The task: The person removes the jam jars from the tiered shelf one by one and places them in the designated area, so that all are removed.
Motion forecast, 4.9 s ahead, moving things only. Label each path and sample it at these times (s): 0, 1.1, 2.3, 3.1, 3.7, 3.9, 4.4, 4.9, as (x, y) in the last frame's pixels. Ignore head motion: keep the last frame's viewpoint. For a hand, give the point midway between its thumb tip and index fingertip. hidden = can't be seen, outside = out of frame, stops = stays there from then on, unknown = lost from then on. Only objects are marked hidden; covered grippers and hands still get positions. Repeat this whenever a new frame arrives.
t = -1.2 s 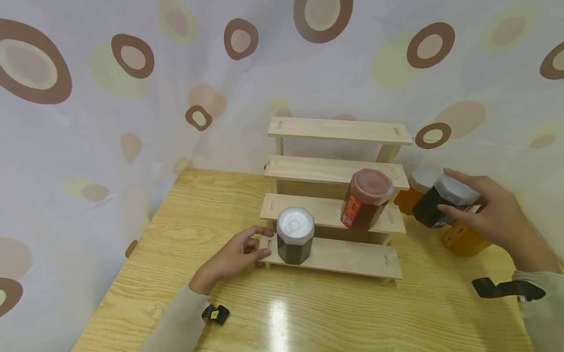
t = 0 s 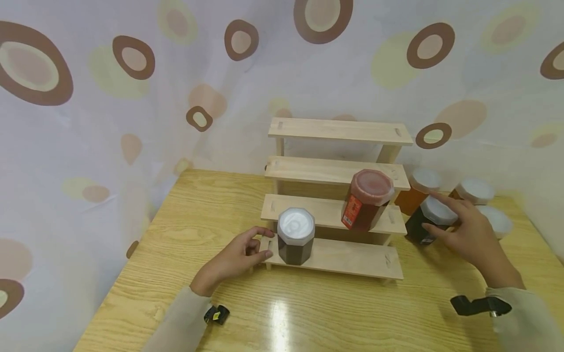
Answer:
red jam jar with reddish lid: (368, 199) (368, 199) (368, 199) (368, 199) (366, 199) (367, 200) (368, 201) (386, 200)
right hand: (428, 210) (426, 211) (425, 199) (387, 198) (371, 198) (369, 196) (370, 197) (391, 198)

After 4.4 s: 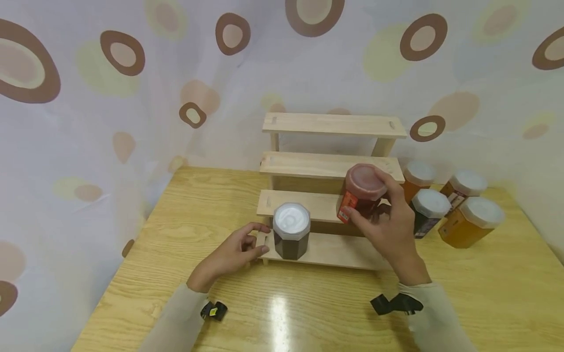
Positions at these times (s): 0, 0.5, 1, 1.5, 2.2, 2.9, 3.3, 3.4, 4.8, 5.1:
red jam jar with reddish lid: (363, 195) (381, 193) (404, 202) (434, 208) (478, 230) (485, 244) (484, 248) (484, 249) (487, 259) (488, 260)
right hand: (365, 191) (386, 191) (410, 197) (441, 204) (481, 226) (489, 238) (489, 242) (489, 243) (493, 252) (498, 247)

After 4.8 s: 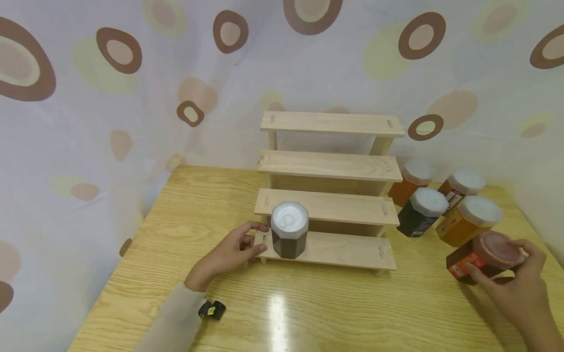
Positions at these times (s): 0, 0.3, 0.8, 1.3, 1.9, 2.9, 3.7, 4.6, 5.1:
right hand: (489, 251) (494, 245) (529, 226) (482, 219) (422, 213) (333, 210) (298, 220) (293, 225) (297, 227)

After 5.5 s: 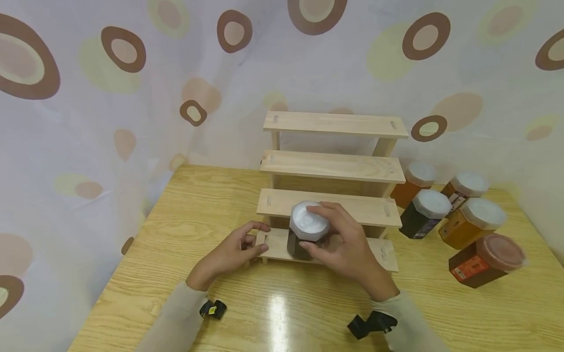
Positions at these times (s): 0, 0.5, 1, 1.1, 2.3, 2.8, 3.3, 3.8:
dark brown jam jar with white lid: (307, 231) (332, 229) (356, 235) (361, 235) (432, 237) (437, 241) (435, 243) (433, 244)
right hand: (310, 225) (337, 222) (362, 228) (368, 228) (438, 228) (443, 232) (436, 234) (435, 235)

